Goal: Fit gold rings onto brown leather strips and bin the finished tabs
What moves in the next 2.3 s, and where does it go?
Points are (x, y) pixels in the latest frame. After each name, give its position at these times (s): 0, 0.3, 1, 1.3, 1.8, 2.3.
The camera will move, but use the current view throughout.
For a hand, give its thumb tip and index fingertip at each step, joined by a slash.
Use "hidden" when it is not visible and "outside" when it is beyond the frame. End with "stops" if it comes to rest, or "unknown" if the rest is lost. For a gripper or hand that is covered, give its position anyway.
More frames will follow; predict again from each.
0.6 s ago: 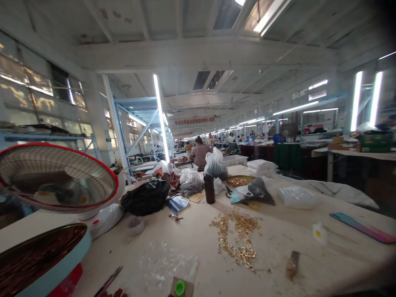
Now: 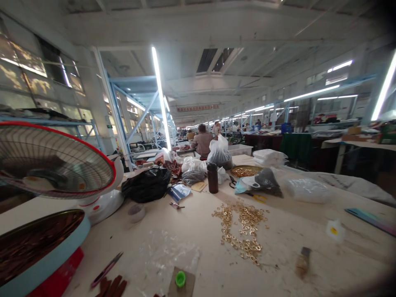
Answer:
right hand: (198, 281)/(194, 271) outside outside outside outside outside

